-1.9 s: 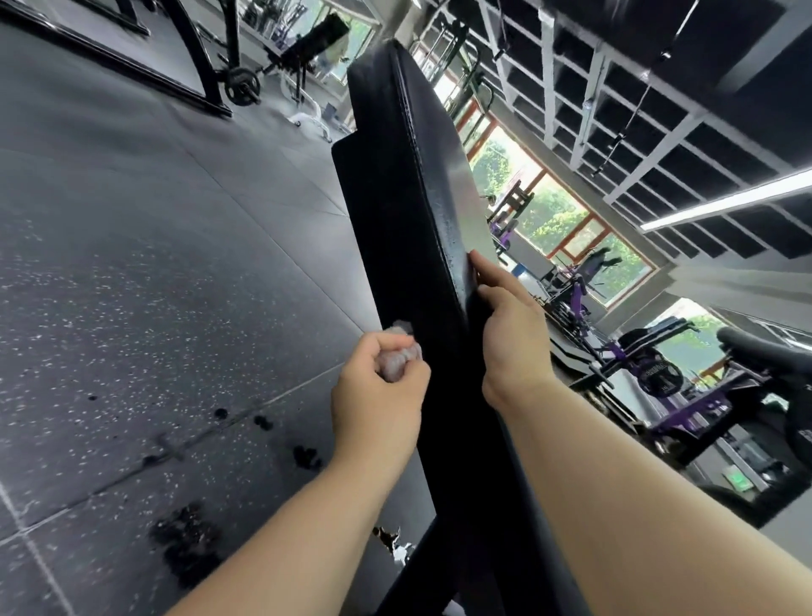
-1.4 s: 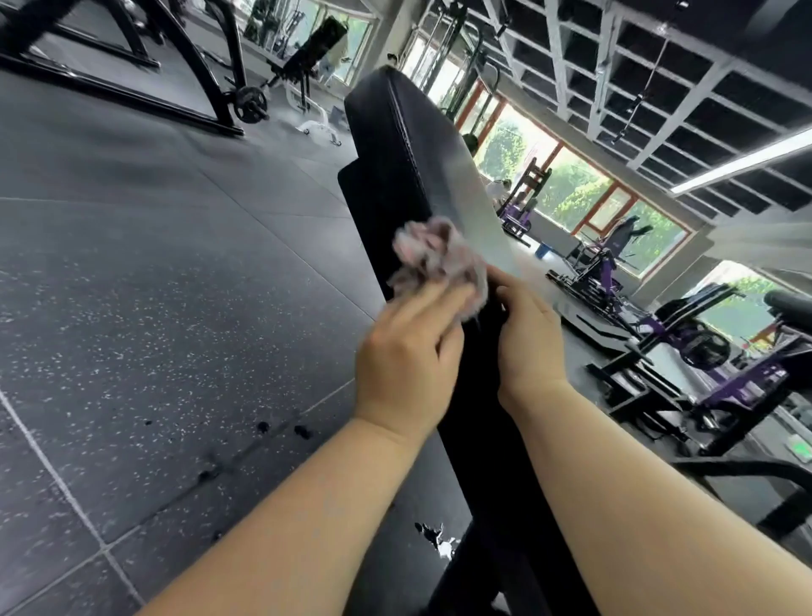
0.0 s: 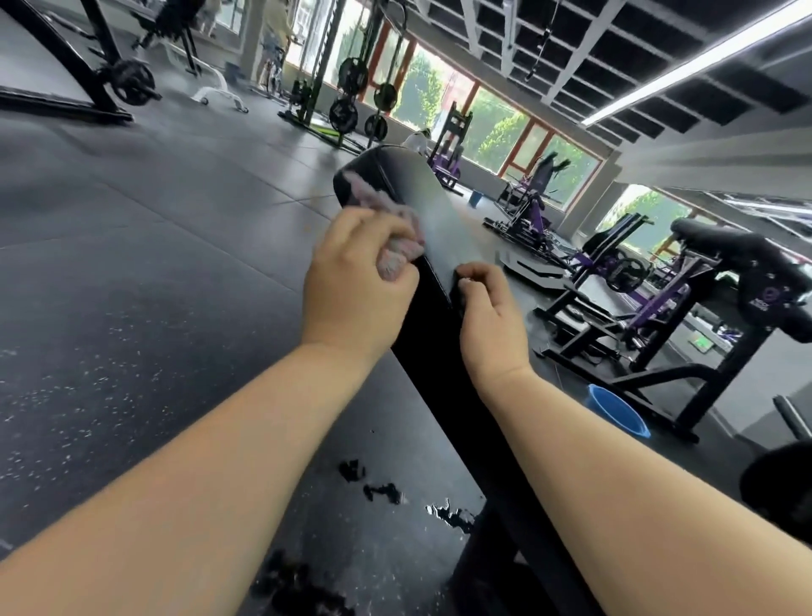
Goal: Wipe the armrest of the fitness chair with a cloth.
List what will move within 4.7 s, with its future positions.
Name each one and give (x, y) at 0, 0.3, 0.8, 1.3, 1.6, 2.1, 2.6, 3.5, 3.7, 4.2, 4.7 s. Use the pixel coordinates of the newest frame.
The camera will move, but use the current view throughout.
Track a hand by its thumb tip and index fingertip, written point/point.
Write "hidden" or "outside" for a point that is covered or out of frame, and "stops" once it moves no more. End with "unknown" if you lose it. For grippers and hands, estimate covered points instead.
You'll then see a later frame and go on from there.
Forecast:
pink and grey cloth: (387, 226) (420, 306) (425, 325) (416, 374) (344, 236) (361, 253) (323, 189) (341, 192) (337, 229) (332, 232) (338, 224)
left hand: (396, 261)/(410, 235) (413, 341)/(432, 326) (423, 359)/(439, 355) (410, 376)/(428, 368) (341, 251)/(355, 226) (357, 249)/(376, 243) (314, 205)/(319, 167) (344, 195)/(360, 169) (325, 215)/(346, 180) (325, 236)/(349, 216) (335, 217)/(353, 188)
right hand: (460, 281)/(448, 276) (463, 284)/(451, 282) (464, 281)/(450, 281) (461, 279)/(449, 281) (464, 281)/(450, 280) (463, 282)/(447, 280) (402, 176)/(401, 165) (392, 152)/(378, 148) stops

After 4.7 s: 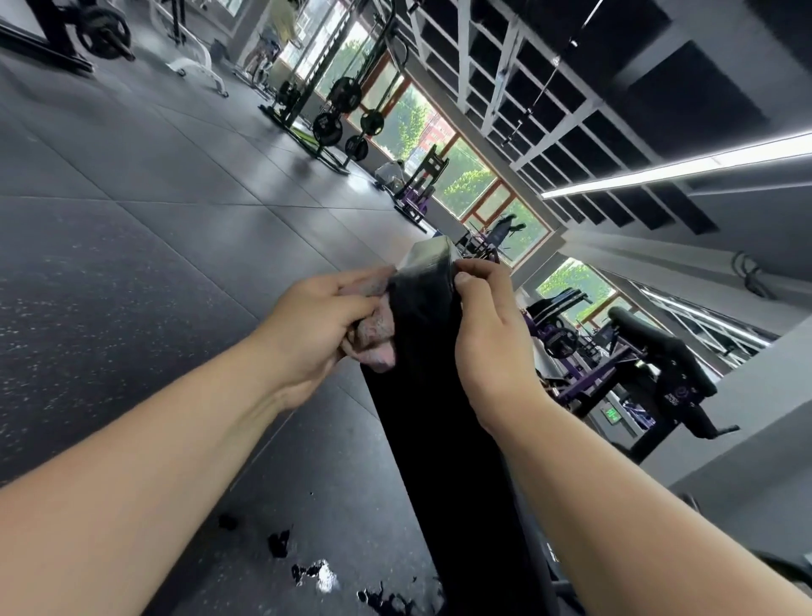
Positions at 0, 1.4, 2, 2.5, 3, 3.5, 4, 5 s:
pink and grey cloth: (374, 325) (434, 288) (432, 259) (363, 278) (375, 323) (422, 279) (464, 239) (443, 226)
left hand: (374, 319)/(398, 286) (422, 334)/(448, 276) (408, 292)/(452, 247) (357, 262)/(374, 228) (387, 310)/(391, 297) (398, 281)/(415, 253) (453, 240)/(482, 234) (430, 252)/(451, 240)
right hand: (466, 272)/(448, 262) (514, 291)/(475, 278) (517, 301)/(467, 285) (460, 277)/(448, 275) (430, 290)/(430, 248) (458, 289)/(441, 254) (458, 288)/(439, 246) (483, 295)/(470, 276)

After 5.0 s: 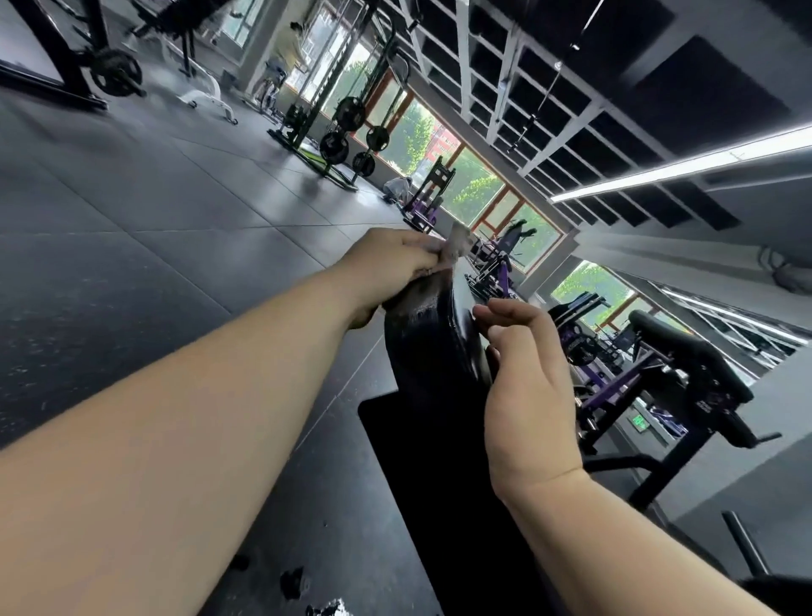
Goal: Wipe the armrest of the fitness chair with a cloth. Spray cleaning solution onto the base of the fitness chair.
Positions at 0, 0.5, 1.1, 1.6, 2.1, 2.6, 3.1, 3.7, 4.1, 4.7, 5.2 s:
pink and grey cloth: (447, 251) (366, 274) (412, 465) outside outside outside outside outside outside outside outside
left hand: (433, 280)/(456, 266) (378, 295)/(400, 282) (422, 467)/(445, 499) outside outside outside outside outside outside outside outside
right hand: (494, 332)/(478, 309) (502, 327)/(476, 307) (524, 399)/(494, 384) outside outside outside outside outside outside outside outside

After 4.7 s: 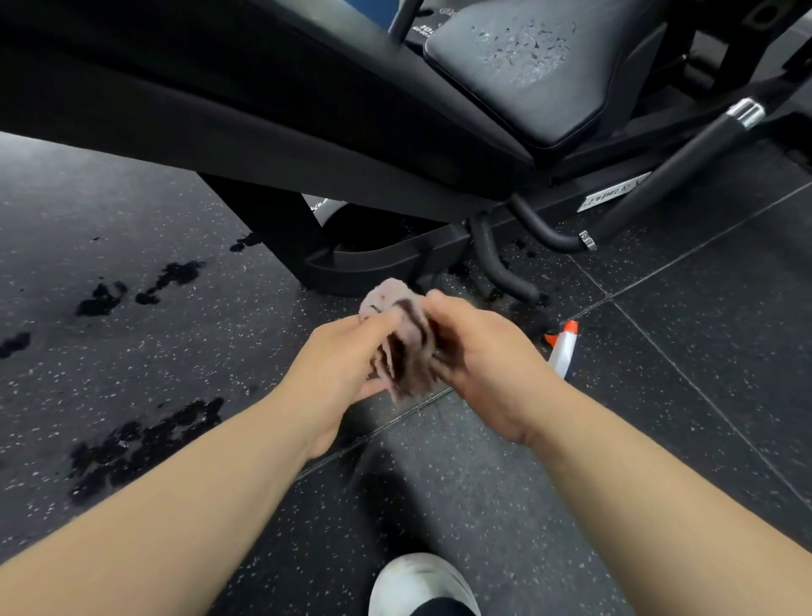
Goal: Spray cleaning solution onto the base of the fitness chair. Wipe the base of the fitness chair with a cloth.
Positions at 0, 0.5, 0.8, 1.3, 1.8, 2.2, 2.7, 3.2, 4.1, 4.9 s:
pink and grey cloth: (401, 338) (409, 379) (411, 347) (376, 335) (322, 332) (155, 318) outside hidden (266, 346) (477, 269)
green spray bottle: (556, 361) (556, 361) (554, 353) (524, 313) (422, 319) hidden hidden hidden (348, 387) (473, 403)
left hand: (404, 319)/(414, 336) (396, 369)/(414, 367) (400, 337)/(416, 336) (366, 329)/(383, 323) (308, 327)/(327, 319) (138, 314)/(160, 295) outside unknown
right hand: (424, 299)/(390, 313) (535, 468)/(581, 389) (517, 340)/(526, 340) (463, 264)/(455, 248) (383, 256)/(368, 244) (135, 228)/(139, 236) unknown

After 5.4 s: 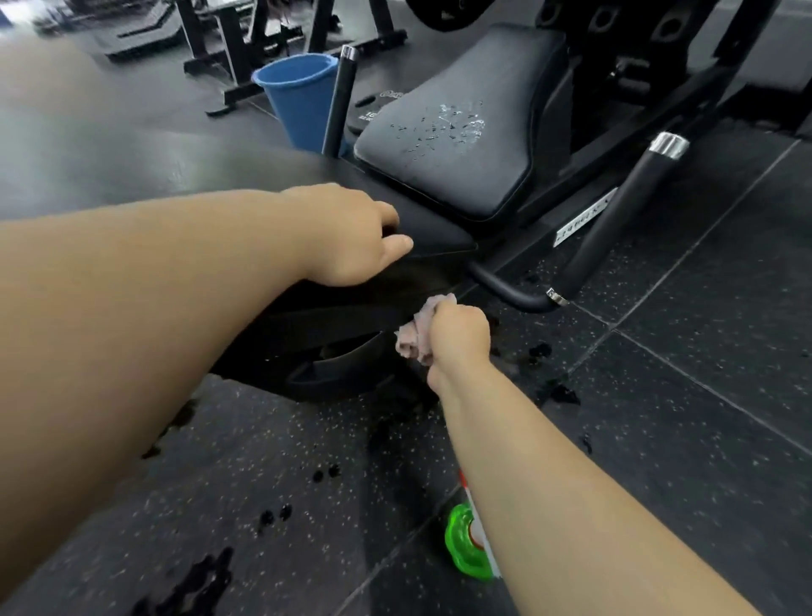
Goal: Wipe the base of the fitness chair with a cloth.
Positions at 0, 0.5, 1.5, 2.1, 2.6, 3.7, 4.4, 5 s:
pink and grey cloth: (421, 329) (375, 354) (416, 317) (390, 331) (347, 339) (357, 337) (259, 369) (209, 376)
left hand: (406, 238)/(389, 224) (411, 250)/(391, 227) (410, 244)/(394, 216) (413, 253)/(391, 231) (407, 252)/(387, 233) (332, 277)/(351, 214) (309, 282)/(346, 220) (188, 304)/(225, 204)
right hand: (436, 294)/(426, 311) (383, 335)/(373, 336) (415, 302)/(389, 291) (406, 306)/(381, 298) (369, 304)/(331, 305) (353, 326)/(362, 327) (259, 354)/(242, 343) (209, 347)/(197, 341)

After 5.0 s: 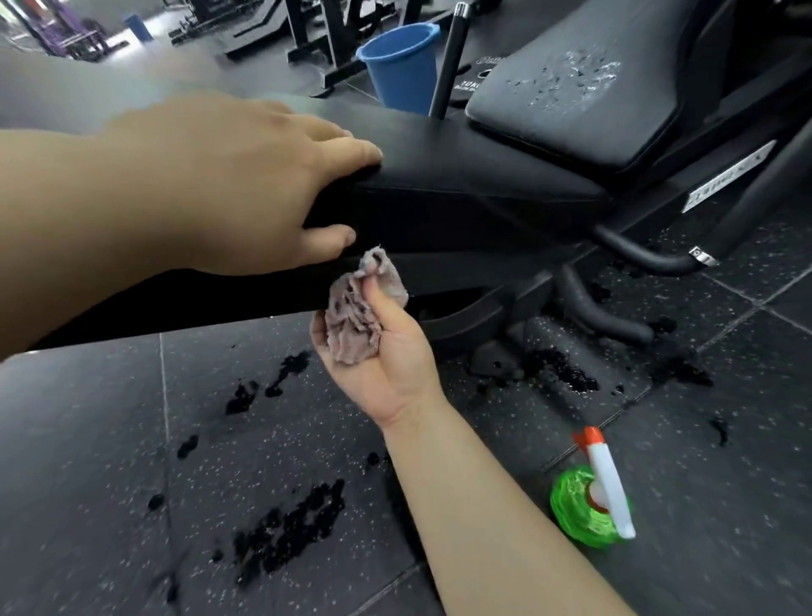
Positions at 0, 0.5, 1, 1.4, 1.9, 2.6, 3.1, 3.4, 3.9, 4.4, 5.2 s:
pink and grey cloth: (362, 306) (330, 317) (400, 309) (352, 343) (233, 319) (294, 340) (210, 343) (242, 316) (152, 305) (63, 356) (154, 333)
left hand: (365, 229)/(387, 144) (367, 227)/(390, 143) (339, 212)/(350, 172) (365, 378)/(353, 307) (251, 298)/(227, 301) (311, 326)/(291, 318) (183, 351)/(170, 307) (246, 313)/(198, 328) (194, 328)/(97, 290) (69, 357)/(24, 359) (137, 315)/(119, 294)
right hand: (362, 280)/(354, 273) (350, 276)/(334, 257) (391, 272)/(373, 257) (360, 268)/(297, 323) (202, 52)/(199, 63) (202, 123)/(172, 109) (211, 123)/(176, 107) (217, 126)/(182, 112) (225, 125)/(187, 115) (230, 121)/(189, 117) (236, 126)/(201, 128)

